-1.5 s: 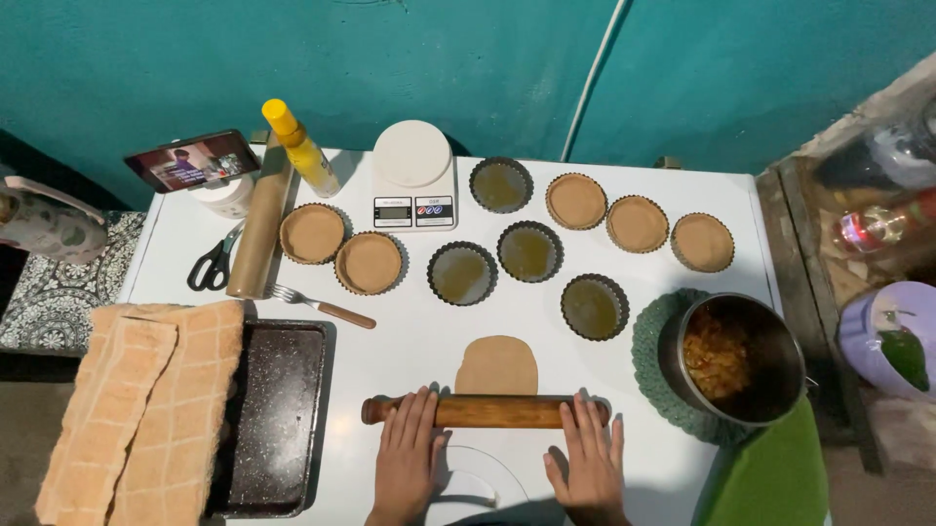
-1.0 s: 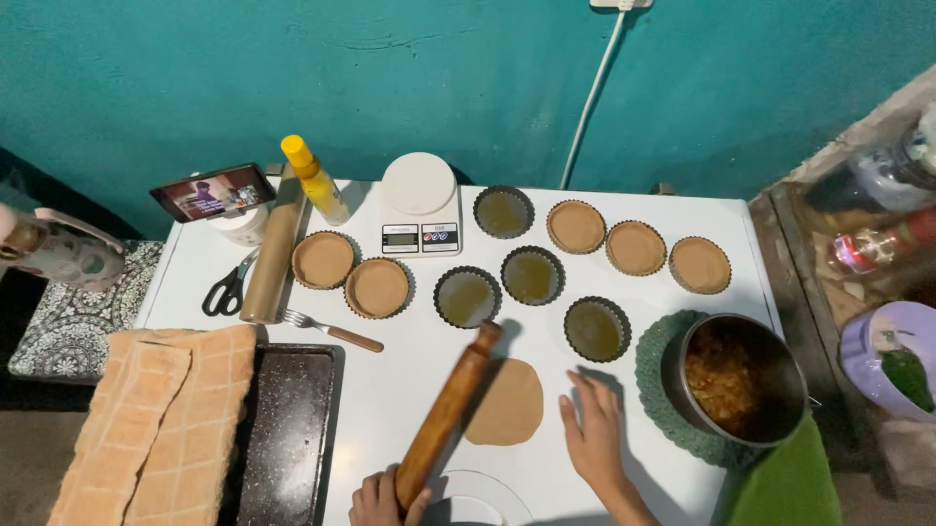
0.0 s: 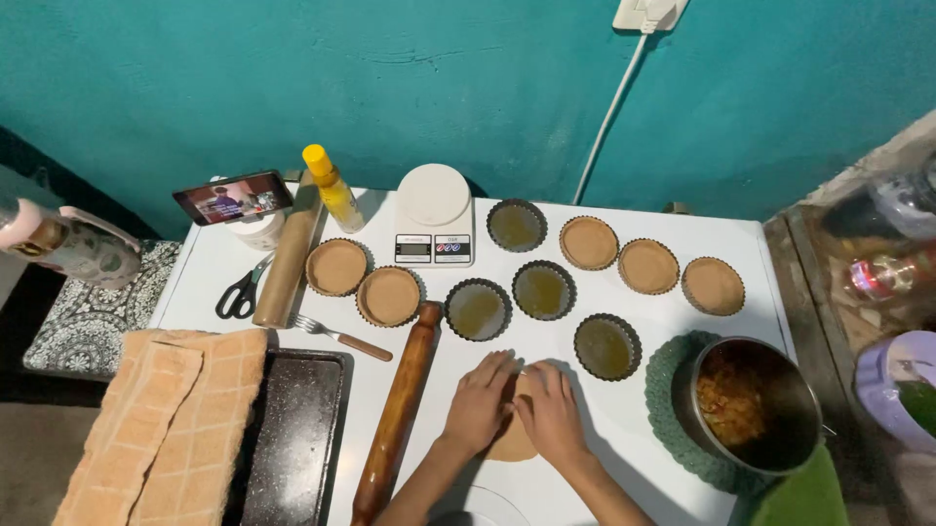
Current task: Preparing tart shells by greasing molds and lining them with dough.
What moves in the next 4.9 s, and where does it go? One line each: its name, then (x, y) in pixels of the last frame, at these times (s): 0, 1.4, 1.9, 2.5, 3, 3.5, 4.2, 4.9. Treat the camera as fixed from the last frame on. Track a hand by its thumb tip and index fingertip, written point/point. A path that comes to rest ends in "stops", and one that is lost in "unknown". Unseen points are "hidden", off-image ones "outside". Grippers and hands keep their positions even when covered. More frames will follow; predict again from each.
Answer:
rolled sheet of dough: (512, 419) (524, 472) (534, 470) (515, 440) (517, 407) stops
fluted metal tart mold: (607, 346) (608, 344) (518, 401) stops
left hand: (509, 406)/(511, 360) (512, 465)/(512, 459) (526, 484)/(527, 475) (499, 442)/(489, 401) (503, 427)/(507, 383) (505, 421)/(503, 381) (501, 423)/(500, 388) (511, 451)/(510, 440)
right hand: (521, 399)/(524, 376) (615, 367)/(642, 359) (547, 413)/(560, 386) (540, 435)/(531, 431) (546, 410)/(542, 391) (548, 397)/(555, 386) (534, 416)/(561, 383) (547, 445)/(539, 433)

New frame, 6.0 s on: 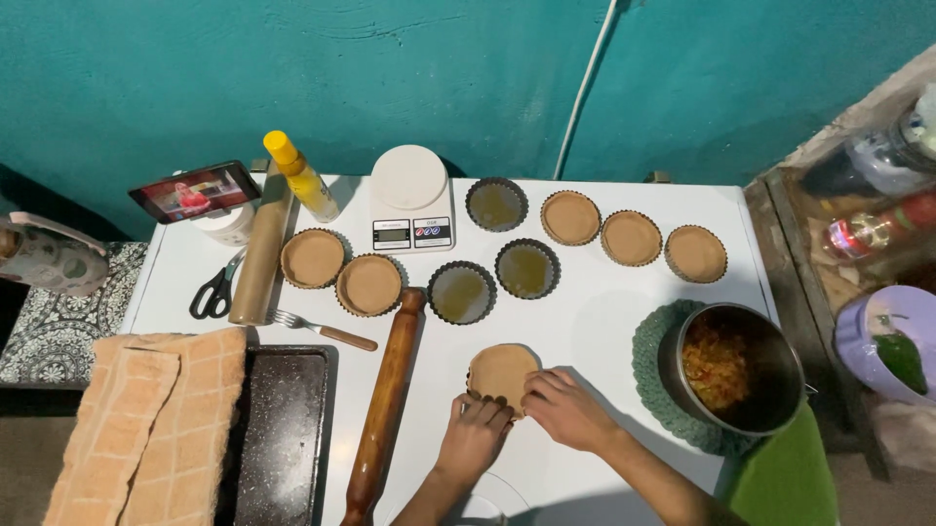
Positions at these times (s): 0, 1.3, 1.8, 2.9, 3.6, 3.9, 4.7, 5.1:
rolled sheet of dough: (503, 380) (493, 395) (494, 398) (490, 404) (495, 408) (494, 408) (491, 404) (491, 401)
fluted metal tart mold: (503, 383) (493, 396) stops
left hand: (509, 428)/(506, 412) (463, 376)/(456, 377) (471, 371)/(456, 379) (480, 375)/(475, 363) (485, 371)/(476, 366) (480, 373)/(478, 362) (473, 377)/(474, 363) (471, 376)/(471, 362)
right hand: (531, 414)/(528, 407) (514, 402)/(530, 407) (512, 404)/(530, 410) (495, 378)/(489, 356) (483, 373)/(485, 364) (484, 376)/(487, 363) (500, 378)/(506, 366) (508, 379)/(511, 367)

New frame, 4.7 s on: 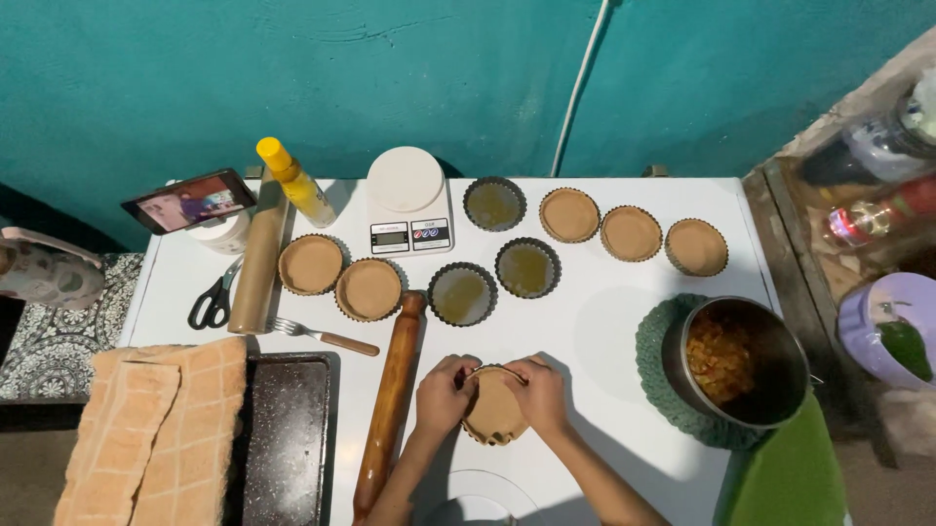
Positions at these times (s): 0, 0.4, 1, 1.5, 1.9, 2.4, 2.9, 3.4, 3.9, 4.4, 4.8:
rolled sheet of dough: (494, 405) (494, 402) (495, 403) (493, 400) (493, 403) (504, 408) (502, 416) (501, 418) (499, 424) stops
fluted metal tart mold: (494, 405) (494, 402) (495, 403) (495, 400) (494, 401) (504, 409) (501, 415) (499, 417) (497, 424) stops
left hand: (475, 379)/(476, 365) (474, 378)/(473, 364) (476, 379)/(473, 366) (475, 379)/(473, 365) (475, 379)/(473, 365) (477, 385)/(481, 363) (505, 382)/(513, 366) (508, 386)/(513, 378) (493, 388)/(495, 379) (498, 394)/(492, 385) (499, 395)/(491, 387)
right hand: (503, 379)/(509, 366) (511, 379)/(514, 367) (510, 417)/(525, 363) (502, 418)/(509, 357) (493, 419)/(490, 359) (536, 381)/(530, 375) (527, 405)/(530, 378) (520, 442)/(535, 389) (524, 440)/(529, 393) (512, 406)/(503, 383) (510, 395)/(501, 380)

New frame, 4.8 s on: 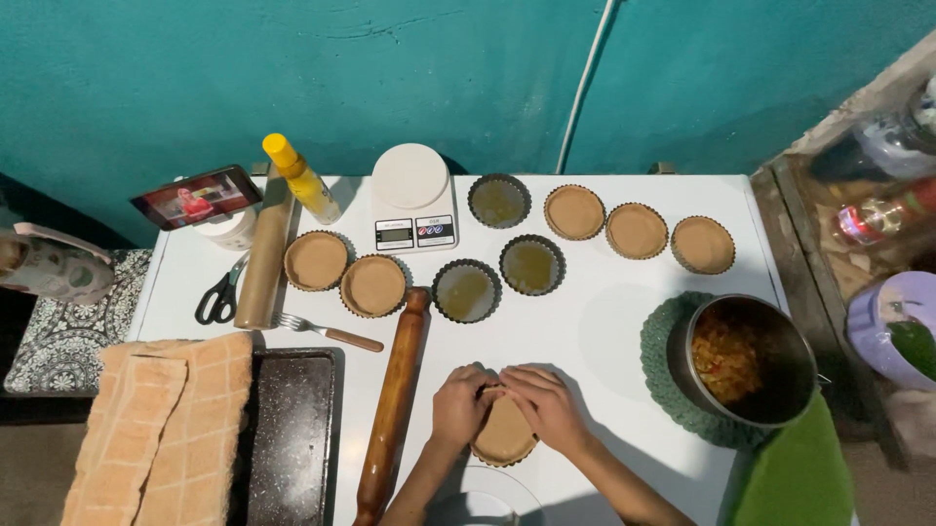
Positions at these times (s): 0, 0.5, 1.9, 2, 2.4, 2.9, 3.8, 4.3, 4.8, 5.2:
left hand: (501, 393)/(493, 384) (502, 391)/(494, 386) (487, 404)/(478, 380) (487, 404)/(480, 379) (488, 403)/(483, 377) (486, 402)/(481, 378) (485, 399)/(482, 381) (479, 413)/(463, 390) (473, 404)/(469, 387) (494, 428)/(475, 415)
right hand: (512, 393)/(503, 378) (506, 393)/(505, 383) (491, 395)/(492, 387) (495, 395)/(495, 384) (507, 394)/(508, 382) (512, 405)/(523, 393) (519, 408)/(531, 402) (508, 402)/(514, 373) (517, 405)/(524, 367) (508, 393)/(509, 369)

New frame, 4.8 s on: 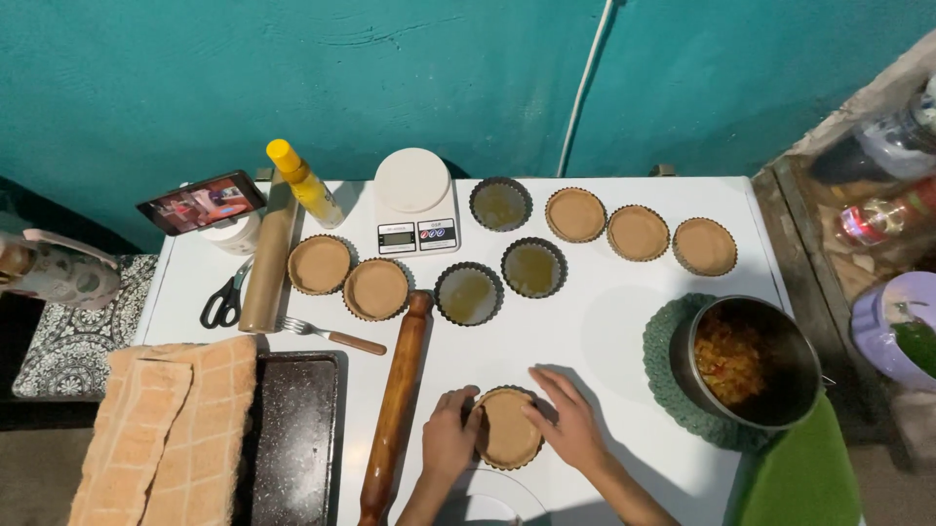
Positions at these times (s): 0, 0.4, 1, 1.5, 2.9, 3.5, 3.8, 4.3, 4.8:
left hand: (478, 409)/(473, 392) (499, 433)/(480, 420) (502, 398)/(498, 389) (507, 395)/(501, 389) (508, 389)/(501, 391) (509, 394)/(504, 386) stops
right hand: (522, 410)/(528, 372) (512, 398)/(513, 374) (518, 393)/(518, 379) (516, 390)/(517, 381) (515, 394)/(517, 382) (521, 394)/(519, 383) (524, 389)/(521, 380) (523, 393)/(519, 385) (519, 396)/(520, 390)

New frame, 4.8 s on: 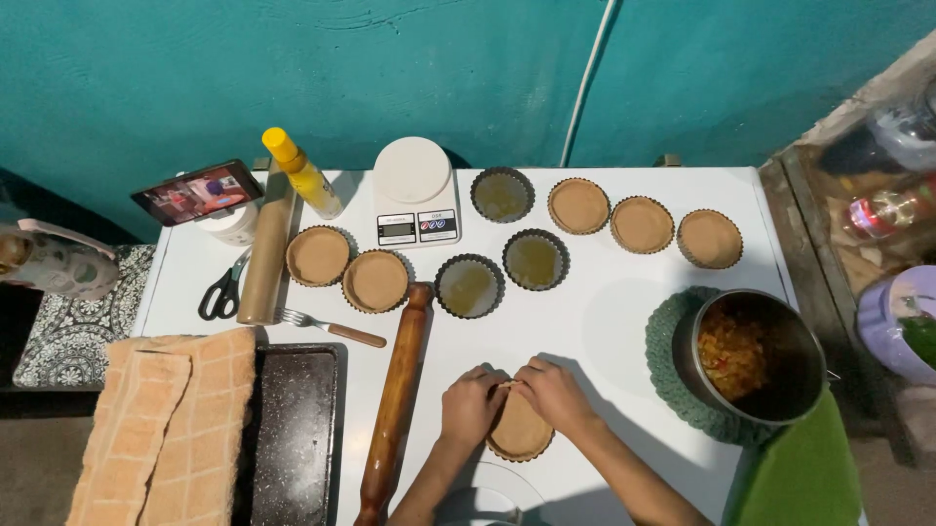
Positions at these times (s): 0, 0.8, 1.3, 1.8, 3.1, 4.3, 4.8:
rolled sheet of dough: (519, 422) (515, 427) (508, 428) (501, 429) (497, 425) (506, 414) (508, 414)
fluted metal tart mold: (519, 422) (514, 427) (508, 428) (500, 429) (497, 426) (506, 414) (507, 414)
left hand: (504, 389)/(503, 380) (533, 489)/(473, 393) (514, 482)/(461, 385) (498, 484)/(460, 379) (497, 481)/(460, 376) (518, 463)/(464, 389) (512, 465)/(482, 397)
right hand: (516, 388)/(518, 381) (501, 397)/(499, 380) (495, 397)/(498, 389) (487, 400)/(496, 390) (510, 422)/(504, 365) (529, 397)/(546, 405) (537, 402)/(550, 414)

